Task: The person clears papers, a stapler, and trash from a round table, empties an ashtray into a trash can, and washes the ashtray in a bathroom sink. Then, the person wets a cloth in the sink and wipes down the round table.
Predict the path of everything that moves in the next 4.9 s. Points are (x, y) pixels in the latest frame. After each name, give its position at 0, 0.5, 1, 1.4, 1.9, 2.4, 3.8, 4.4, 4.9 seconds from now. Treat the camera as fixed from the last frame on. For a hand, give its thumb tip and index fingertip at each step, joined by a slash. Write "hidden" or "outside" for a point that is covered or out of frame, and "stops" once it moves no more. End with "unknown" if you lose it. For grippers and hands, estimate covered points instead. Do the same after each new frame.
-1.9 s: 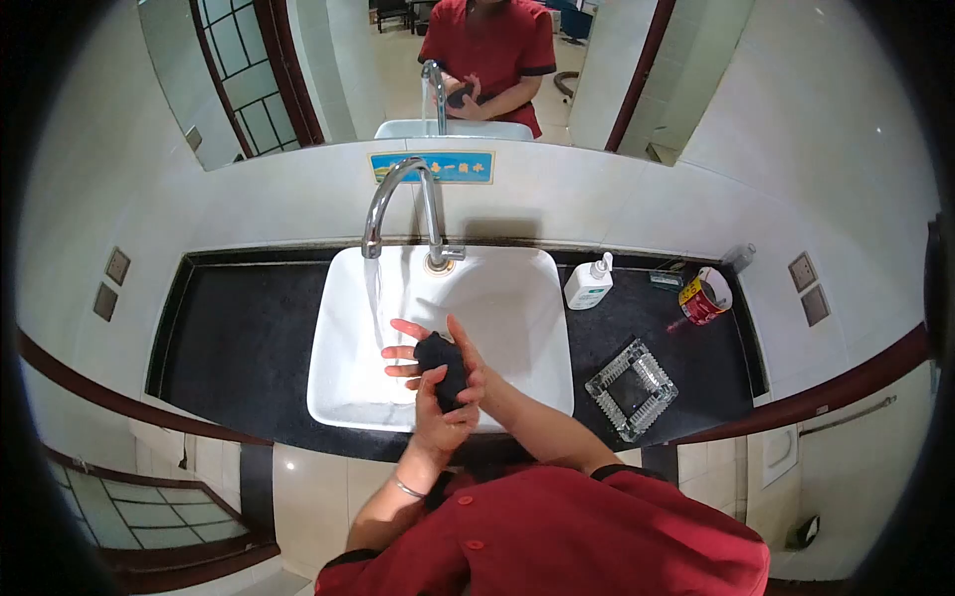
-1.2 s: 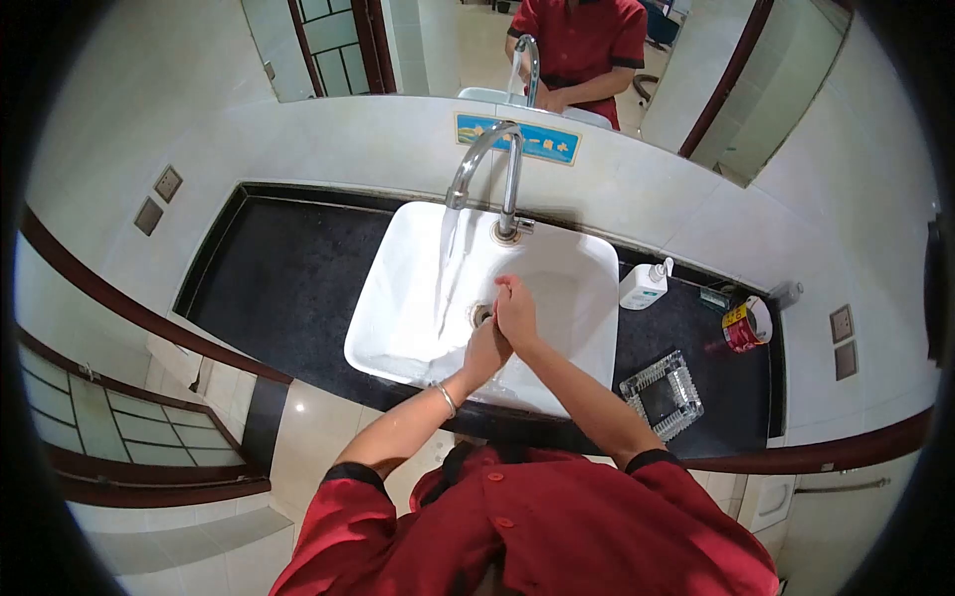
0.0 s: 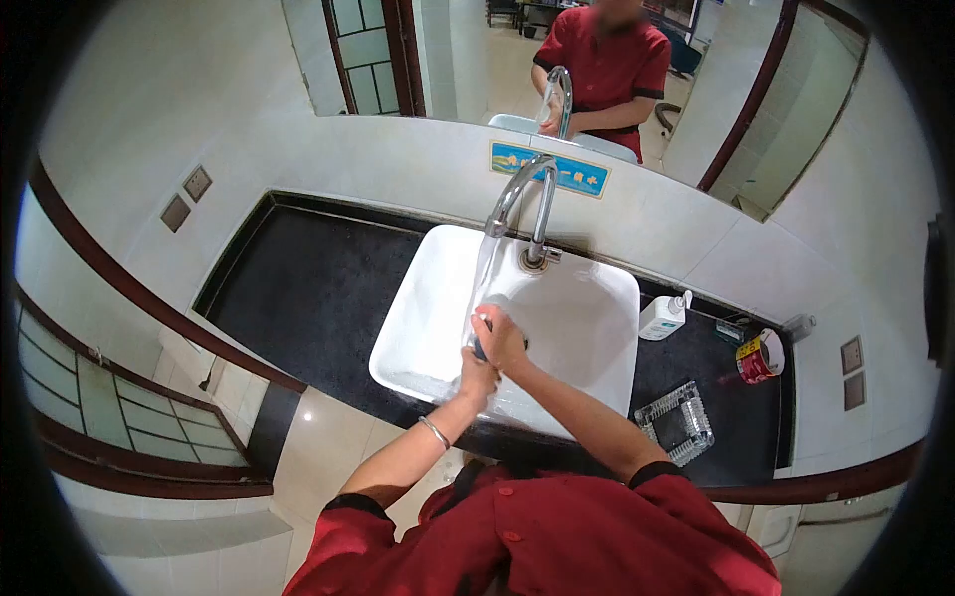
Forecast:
dark blue cloth: (482, 343) (457, 333) (486, 336) (535, 329) hidden hidden (699, 432) (704, 446) (654, 363)
left hand: (500, 346)/(491, 348) (460, 314)/(470, 328) (489, 331)/(498, 337) (534, 346)/(546, 351) (513, 354)/(511, 356) (509, 365)/(505, 364) (682, 409)/(686, 401) (708, 443)/(710, 446) (663, 354)/(664, 351)
right hand: (483, 316)/(484, 311) (548, 253)/(551, 251) (526, 303)/(528, 279) (529, 324)/(504, 280) (470, 322)/(466, 318) (482, 337)/(480, 332) (736, 417)/(714, 412) (692, 436)/(685, 429) (688, 457)/(690, 466)

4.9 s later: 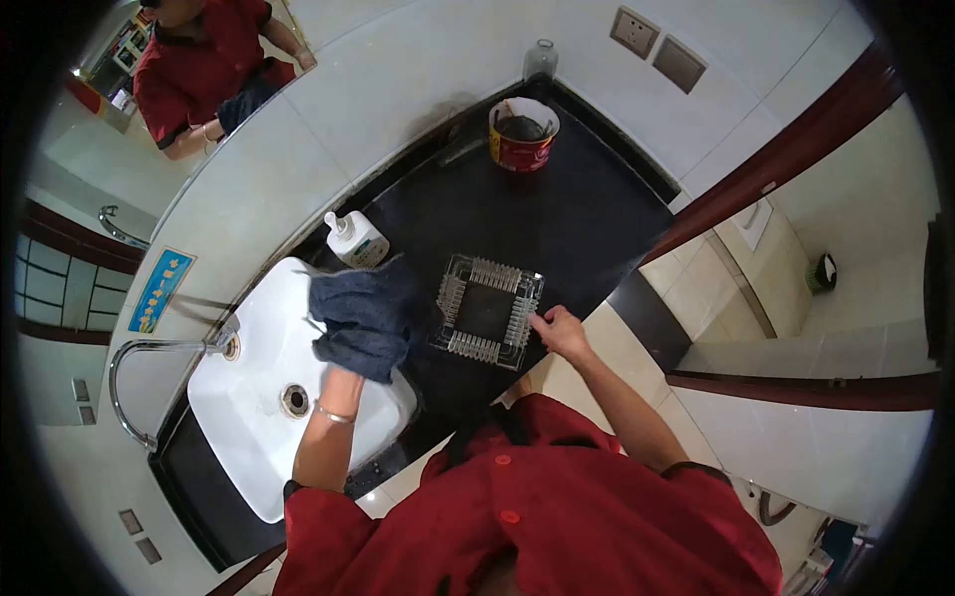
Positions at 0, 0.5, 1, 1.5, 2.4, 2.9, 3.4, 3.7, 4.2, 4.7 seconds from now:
dark blue cloth: (366, 316) (425, 294) (455, 320) (654, 465) (774, 584) outside (800, 585) outside (821, 582) hidden
square glass ashtray: (486, 311) (490, 313) (548, 323) (684, 485) outside outside outside outside (809, 586) (830, 569)
left hand: (364, 299)/(367, 290) (446, 295)/(449, 278) (484, 320)/(491, 289) (671, 481)/(685, 461) (765, 594)/(772, 591) outside/(785, 595) (794, 593)/(795, 593) unknown
right hand: (532, 317)/(551, 314) (518, 323)/(534, 318) (580, 345)/(593, 337) (684, 519)/(698, 497) outside outside outside outside (804, 594)/(804, 592) (828, 574)/(827, 572)

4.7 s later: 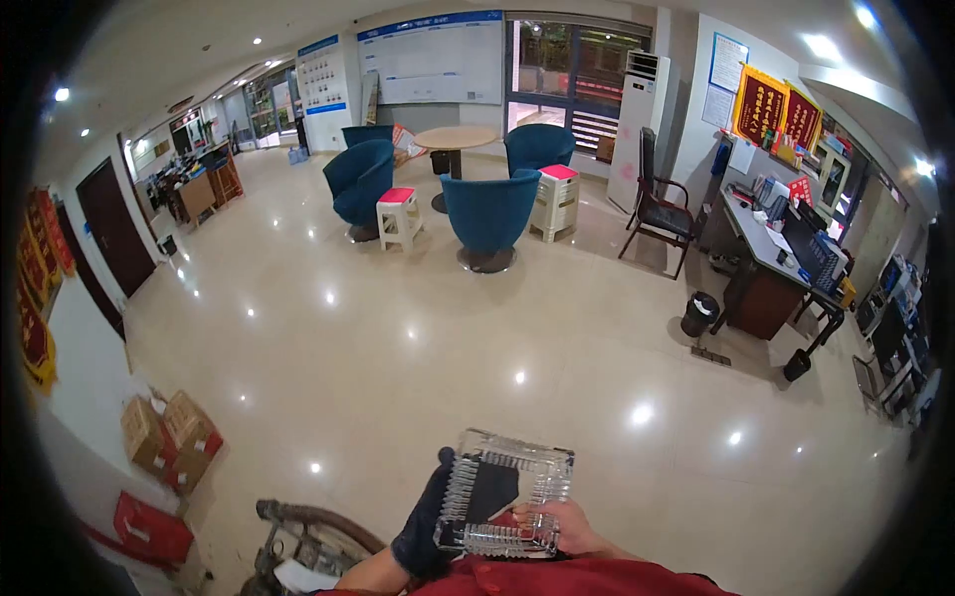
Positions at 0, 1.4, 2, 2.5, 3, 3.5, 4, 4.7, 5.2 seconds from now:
dark blue cloth: (448, 510) (369, 173) (375, 154) (410, 127) (426, 135) (469, 126) (459, 144) (460, 142) (429, 133)
square glass ashtray: (506, 495) (457, 176) (450, 160) (465, 149) (474, 147) (479, 137) (478, 141) (475, 138) (470, 136)
left hand: (461, 470)/(500, 478) (368, 168)/(377, 169) (375, 149)/(383, 154) (418, 128)/(420, 128) (428, 134)/(426, 132) (474, 125)/(474, 126) (464, 143)/(469, 144) (462, 141)/(464, 140) (435, 135)/(434, 131)
right hand: (531, 510)/(525, 501) (462, 176)/(465, 178) (448, 157)/(453, 162) (463, 145)/(469, 150) (471, 143)/(475, 146) (475, 132)/(478, 135) (477, 136)/(479, 139) (471, 133)/(477, 137) (468, 130)/(473, 134)

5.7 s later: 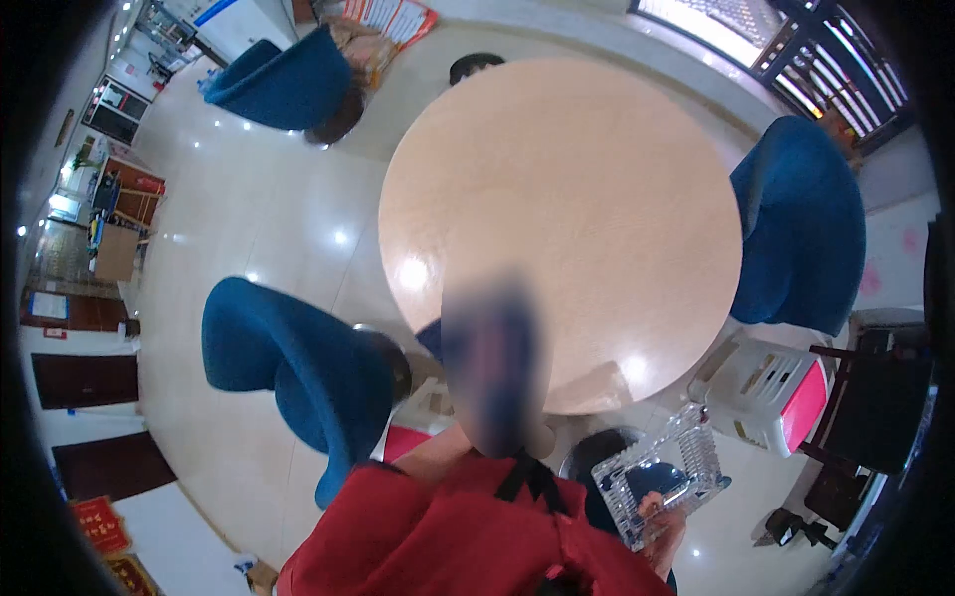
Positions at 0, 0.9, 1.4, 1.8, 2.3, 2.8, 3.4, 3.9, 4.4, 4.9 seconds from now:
dark blue cloth: (489, 358) (686, 165) (601, 372) (567, 373) (534, 159) (594, 309) (688, 209) (495, 103) (432, 200) (570, 393)
square glass ashtray: (660, 475) (666, 440) (660, 493) (655, 495) (661, 487) (657, 490) (671, 445) (671, 399) (654, 445) (663, 477)
left hand: (509, 359)/(497, 335) (715, 186)/(715, 173) (599, 404)/(619, 396) (577, 397)/(598, 377) (553, 169)/(556, 144) (600, 332)/(609, 300) (712, 215)/(704, 188) (511, 107)/(509, 84) (444, 213)/(448, 186) (590, 421)/(593, 415)
right hand: (659, 516)/(671, 494) (677, 466)/(675, 458) (661, 524)/(667, 511) (653, 527)/(659, 512) (657, 523)/(667, 505) (655, 526)/(664, 510) (670, 474)/(669, 461) (682, 419)/(679, 409) (669, 467)/(673, 456) (664, 509)/(674, 489)

